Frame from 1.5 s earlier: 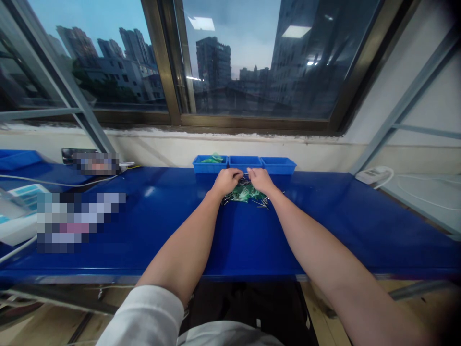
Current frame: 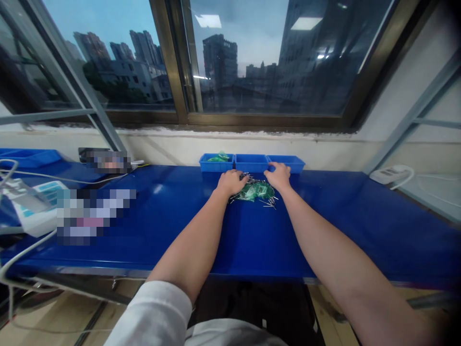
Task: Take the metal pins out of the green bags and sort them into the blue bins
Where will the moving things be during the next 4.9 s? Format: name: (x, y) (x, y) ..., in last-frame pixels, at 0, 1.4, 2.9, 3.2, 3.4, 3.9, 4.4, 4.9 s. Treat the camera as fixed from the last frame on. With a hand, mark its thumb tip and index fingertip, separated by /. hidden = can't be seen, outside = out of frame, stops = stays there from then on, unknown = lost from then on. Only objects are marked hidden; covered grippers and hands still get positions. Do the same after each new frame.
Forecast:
small metal pin: hidden (255, 171) (274, 165) hidden hidden hidden hidden hidden
left hand: (249, 177)/(244, 174) (251, 176)/(252, 174) (234, 176)/(234, 174) (236, 175)/(235, 176) (240, 175)/(235, 175) (245, 179)/(242, 177) (246, 179)/(247, 179) (247, 172)/(247, 175)
right hand: (266, 172)/(268, 164) (257, 167)/(256, 170) (276, 169)/(275, 162) (272, 170)/(280, 154) (269, 170)/(275, 156) (249, 182)/(252, 177) (251, 182)/(249, 181) (251, 175)/(250, 178)

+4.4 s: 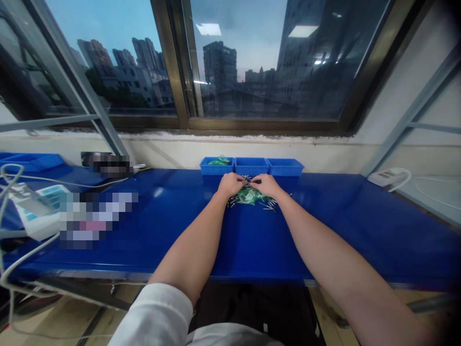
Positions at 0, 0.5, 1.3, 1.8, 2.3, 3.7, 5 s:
small metal pin: hidden (249, 177) (263, 168) hidden hidden hidden hidden
right hand: (251, 185)/(249, 184) (251, 178)/(249, 181) (263, 170)/(264, 163) (261, 174)/(270, 160) unknown

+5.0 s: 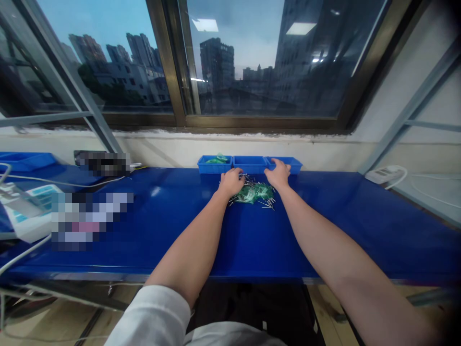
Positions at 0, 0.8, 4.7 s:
left hand: (244, 177)/(243, 173) (250, 183)/(247, 182) (247, 150)/(248, 158)
right hand: (266, 170)/(271, 159) (251, 182)/(251, 180) (305, 120)/(284, 121)

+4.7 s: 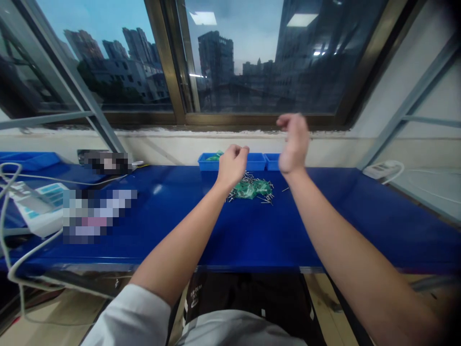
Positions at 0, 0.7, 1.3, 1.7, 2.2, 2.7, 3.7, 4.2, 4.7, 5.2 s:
left hand: (245, 147)/(247, 156) (248, 179)/(247, 178) (249, 171)/(251, 173) (247, 172)/(248, 172) (241, 172)/(239, 168) (247, 179)/(242, 177) (247, 173)/(251, 169) (245, 169)/(247, 172) (246, 170)/(245, 174) (242, 174)/(241, 172)

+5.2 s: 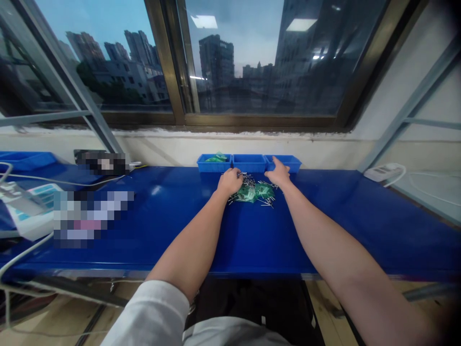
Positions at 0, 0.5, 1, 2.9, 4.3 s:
right hand: (266, 173)/(272, 158) (253, 179)/(255, 182) (254, 181)/(255, 184) (271, 170)/(274, 158) (254, 167)/(255, 170)

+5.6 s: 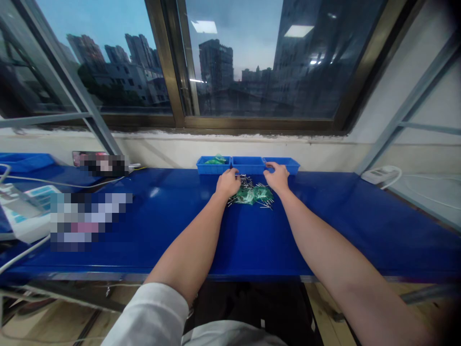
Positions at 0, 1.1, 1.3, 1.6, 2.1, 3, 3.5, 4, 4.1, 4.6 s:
small metal pin: hidden hidden hidden hidden (252, 176) (248, 175) (265, 166) hidden hidden hidden
left hand: (238, 176)/(239, 172) (242, 181)/(239, 180) (242, 181)/(239, 181) (242, 182)/(239, 180) (252, 179)/(251, 180) (243, 174)/(244, 179) (241, 179)/(239, 176) (244, 182)/(241, 179) stops
right hand: (267, 172)/(265, 165) (257, 184)/(257, 184) (257, 185)/(256, 186) (256, 180)/(255, 183) (251, 170)/(253, 173) (251, 171)/(252, 173) (266, 169)/(266, 164) (262, 175)/(264, 163) (259, 176)/(261, 165) (248, 184)/(250, 184)

